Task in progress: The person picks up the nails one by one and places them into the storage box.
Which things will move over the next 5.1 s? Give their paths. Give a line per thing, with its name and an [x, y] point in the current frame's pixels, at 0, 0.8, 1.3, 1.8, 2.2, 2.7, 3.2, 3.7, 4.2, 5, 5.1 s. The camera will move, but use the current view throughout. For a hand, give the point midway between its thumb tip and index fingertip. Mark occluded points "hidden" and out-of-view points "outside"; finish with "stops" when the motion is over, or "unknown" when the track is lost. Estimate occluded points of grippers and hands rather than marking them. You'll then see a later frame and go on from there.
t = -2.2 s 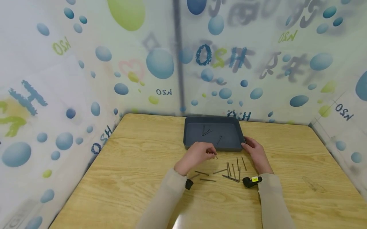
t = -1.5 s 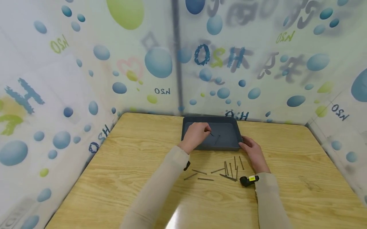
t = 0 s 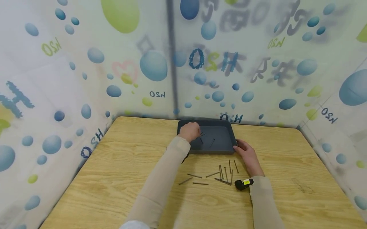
left hand: [197, 136] [192, 140] [191, 138] [189, 138] [189, 139] [191, 138] [195, 150] [201, 167] [196, 168] [191, 176] [190, 177]

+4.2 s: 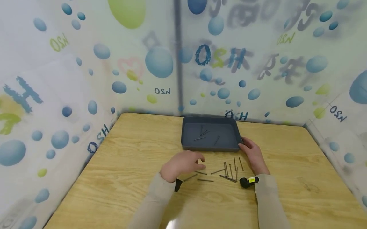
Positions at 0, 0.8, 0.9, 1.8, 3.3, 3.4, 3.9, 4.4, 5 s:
left hand: [201, 166] [196, 173] [196, 174] [198, 177] [205, 166] [204, 166] [204, 167] [199, 168] [196, 165]

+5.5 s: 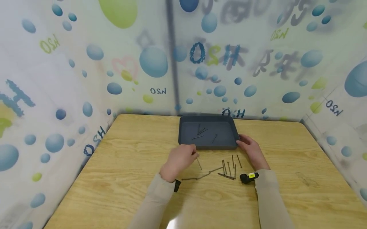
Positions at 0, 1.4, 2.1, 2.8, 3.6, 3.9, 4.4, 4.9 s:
dark metal nail: [199, 163] [198, 139] [198, 134] [195, 136] hidden hidden hidden hidden
left hand: [194, 157] [197, 140] [195, 134] [191, 133] [197, 137] [197, 140] [197, 144] [197, 143]

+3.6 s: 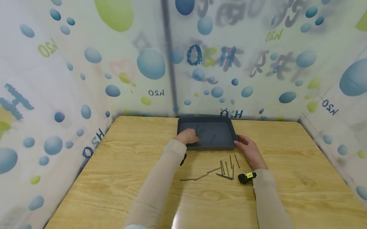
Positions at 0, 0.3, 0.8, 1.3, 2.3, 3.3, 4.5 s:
left hand: [195, 138] [195, 141] [195, 145] [195, 144] [216, 146] [219, 162] [215, 174]

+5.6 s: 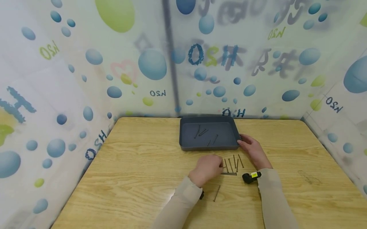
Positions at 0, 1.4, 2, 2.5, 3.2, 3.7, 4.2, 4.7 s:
dark metal nail: hidden [217, 169] [215, 160] [218, 153] [211, 141] [205, 137] [203, 141] [202, 143]
left hand: [218, 170] [220, 164] [216, 157] [217, 155] [208, 141] [199, 134] [195, 137] [196, 139]

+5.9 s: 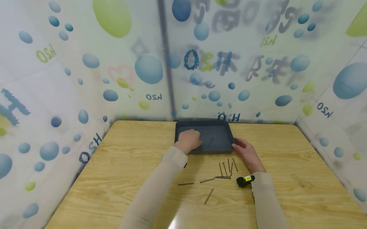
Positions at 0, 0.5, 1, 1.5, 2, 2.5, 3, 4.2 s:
left hand: [197, 143] [209, 148] [215, 161] [220, 172] [217, 177] [216, 179] [219, 173] [222, 169]

